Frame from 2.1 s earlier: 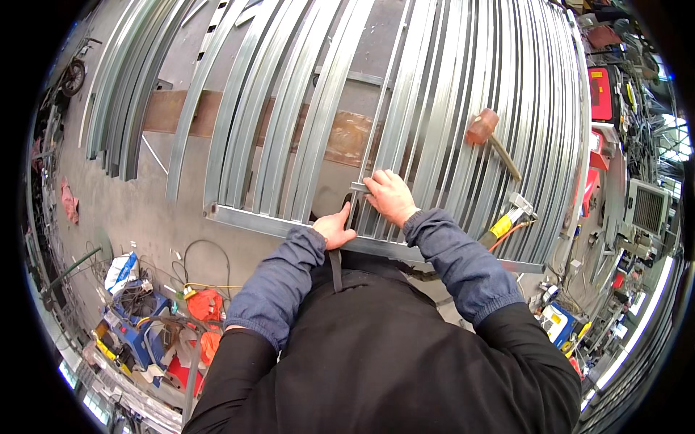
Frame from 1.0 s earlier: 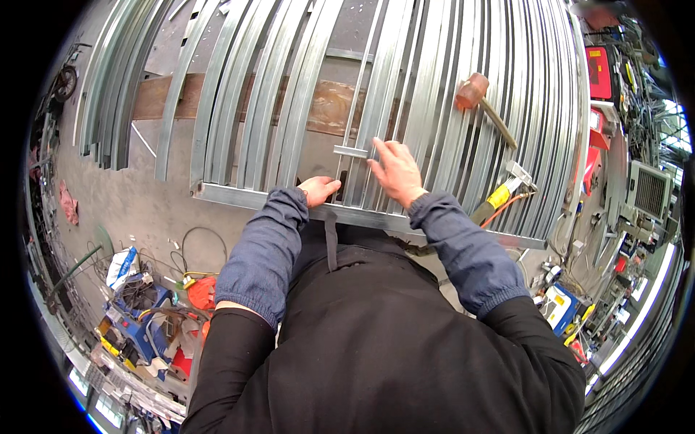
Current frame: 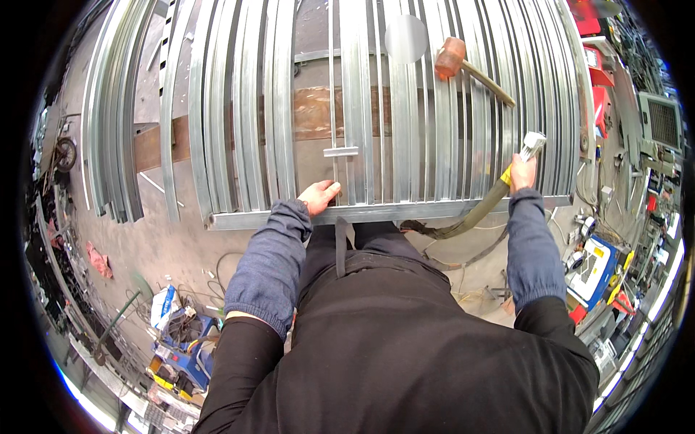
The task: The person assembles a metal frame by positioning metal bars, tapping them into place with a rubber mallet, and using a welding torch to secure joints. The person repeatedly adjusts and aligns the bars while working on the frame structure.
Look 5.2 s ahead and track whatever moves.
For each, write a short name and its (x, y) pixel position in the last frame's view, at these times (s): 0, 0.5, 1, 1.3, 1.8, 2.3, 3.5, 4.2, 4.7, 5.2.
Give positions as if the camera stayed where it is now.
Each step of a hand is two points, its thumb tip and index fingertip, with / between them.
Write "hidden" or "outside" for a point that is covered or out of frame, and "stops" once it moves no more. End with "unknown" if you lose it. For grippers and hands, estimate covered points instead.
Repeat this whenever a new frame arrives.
welding torch with yellow grip: (526, 154) (487, 237) (369, 268) (365, 266) (365, 263) stops
right hand: (515, 154)/(521, 153) (462, 268)/(466, 248) (370, 288)/(376, 273) (367, 286)/(375, 272) (367, 283)/(375, 272) stops

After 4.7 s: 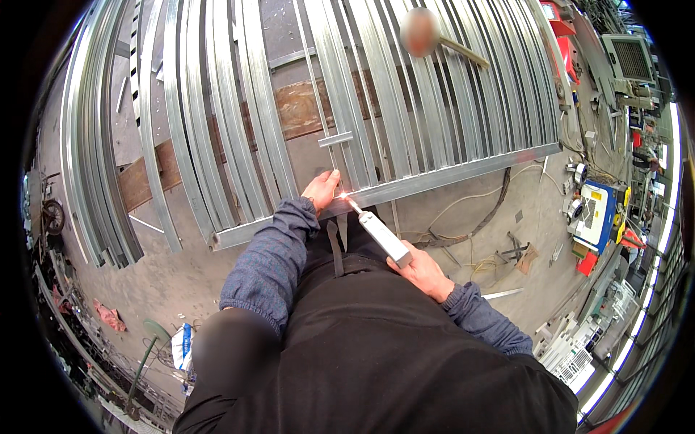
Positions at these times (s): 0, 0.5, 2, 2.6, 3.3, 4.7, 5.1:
welding torch with yellow grip: (384, 238) (384, 238) (528, 77) (505, 77) stops
orange rubber mallet: (437, 40) (437, 40) (437, 40) (437, 40) (437, 40) (445, 37) (356, 57)
left hand: (335, 172)/(334, 175) (337, 170)/(333, 174) (289, 214)/(284, 205) (300, 242)/(287, 233) (305, 194)/(265, 187) (305, 177)/(269, 178) (304, 181)/(268, 184)
right hand: (389, 261)/(393, 249) (388, 260)/(395, 252) (520, 79)/(530, 80) (497, 79)/(506, 77) (413, 116)/(410, 94) (459, 52)/(461, 35) (376, 68)/(370, 54)

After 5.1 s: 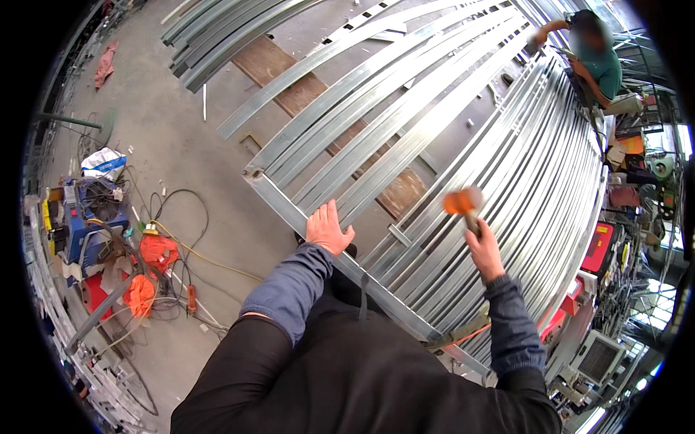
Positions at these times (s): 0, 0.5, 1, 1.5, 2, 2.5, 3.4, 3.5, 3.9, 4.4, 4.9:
orange rubber mallet: (468, 214) (396, 176) (389, 174) (438, 229) (451, 255) (447, 254) (450, 252) (462, 253) (464, 262) stops
long galvanized metal bar: (353, 95) (353, 95) (353, 95) (353, 95) (353, 95) (353, 95) (353, 95) (353, 95) (353, 95) (393, 78) (388, 68)
left hand: (349, 227)/(331, 199) (353, 228)/(335, 199) (348, 224)/(333, 197) (326, 251)/(320, 223) (289, 267)/(285, 242) (314, 260)/(317, 225) (307, 252)/(313, 224) (308, 247)/(312, 221) (289, 183)/(291, 156) (244, 168)/(249, 145) (249, 154)/(251, 137)
right hand: (468, 232)/(473, 220) (408, 189)/(411, 181) (401, 190)/(405, 178) (430, 245)/(431, 243) (448, 261)/(442, 266) (438, 261)/(438, 263) (444, 261)/(445, 259) (452, 262)/(458, 262) (422, 238)/(433, 228) (296, 154)/(311, 171) (286, 162)/(292, 166)

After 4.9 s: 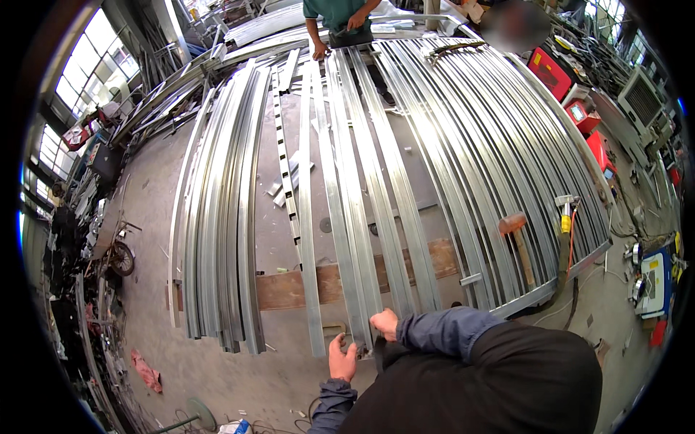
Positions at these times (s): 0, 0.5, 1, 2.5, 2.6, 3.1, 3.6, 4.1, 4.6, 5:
long galvanized metal bar: (349, 206) (374, 203) (381, 204) (436, 200) (435, 201) (437, 203) (444, 205) (440, 207) stops
left hand: (353, 345)/(341, 335) (384, 314)/(385, 311) (387, 309)/(381, 311) (459, 294)/(446, 295) (459, 295)/(443, 297) (462, 304)/(444, 300) stops
right hand: (373, 322)/(376, 319) (386, 315)/(394, 311) (388, 313)/(399, 307) (464, 310)/(468, 298) (465, 309)/(470, 303) (465, 319)/(462, 315) (468, 320)/(467, 316) (490, 315)/(485, 307) (499, 295)/(495, 289) (497, 298)/(493, 291)

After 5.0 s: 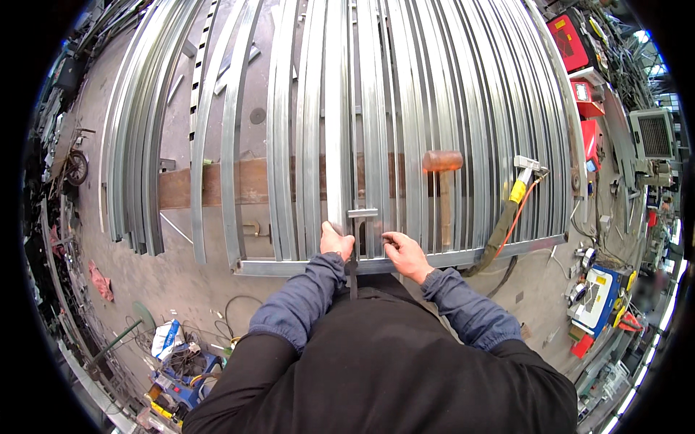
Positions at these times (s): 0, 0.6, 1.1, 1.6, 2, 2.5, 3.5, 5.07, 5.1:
orange rubber mallet: (444, 176) (444, 176) (444, 176) (447, 174) (418, 193) (330, 249) (329, 253) (354, 299) (311, 271)
long galvanized metal bar: (336, 119) (335, 120) (330, 116) (333, 116) (318, 145) stops
left hand: (347, 236)/(331, 228) (346, 238)/(331, 229) (346, 238)/(331, 231) (351, 249)/(328, 223) (332, 283)/(340, 265) (266, 239)/(268, 226) (213, 193)/(218, 185) (219, 264)/(226, 263) (225, 271)/(231, 271)
right hand: (386, 245)/(385, 234) (431, 215)/(446, 197) (422, 214)/(436, 194) (443, 202)/(458, 194) (413, 227)/(406, 221) (318, 285)/(336, 270) (315, 292)/(328, 273) (313, 296)/(313, 290) (293, 293)/(296, 288)

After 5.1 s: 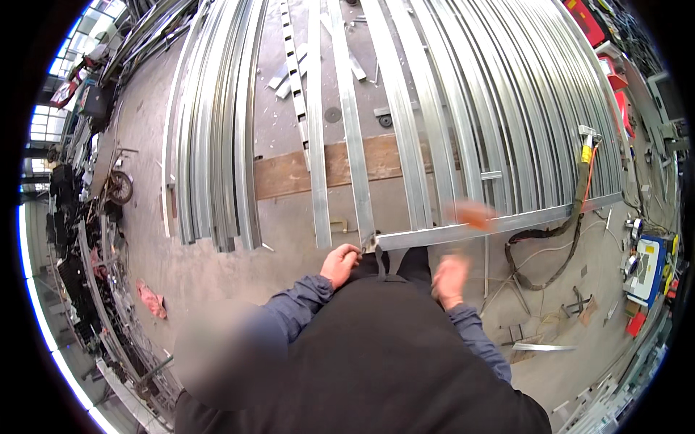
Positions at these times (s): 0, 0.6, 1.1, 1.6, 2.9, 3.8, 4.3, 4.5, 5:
orange rubber mallet: (467, 226) (464, 213) (471, 252) (462, 346) (429, 326) (436, 331) (424, 333) (435, 339) (454, 308)
left hand: (354, 254)/(359, 253) (355, 300)/(358, 291) (363, 301)/(370, 290) (427, 273)/(426, 259) (390, 248)/(394, 216) (392, 254)/(397, 225) (381, 253)/(392, 219) (382, 255)/(394, 221) (377, 260)/(394, 242)
right hand: (449, 253)/(446, 251) (459, 243)/(458, 248) (464, 278)/(462, 279) (443, 346)/(439, 347) (417, 337)/(416, 334) (425, 342)/(422, 337) (415, 336)/(410, 335) (422, 342)/(415, 342) (431, 322)/(441, 312)

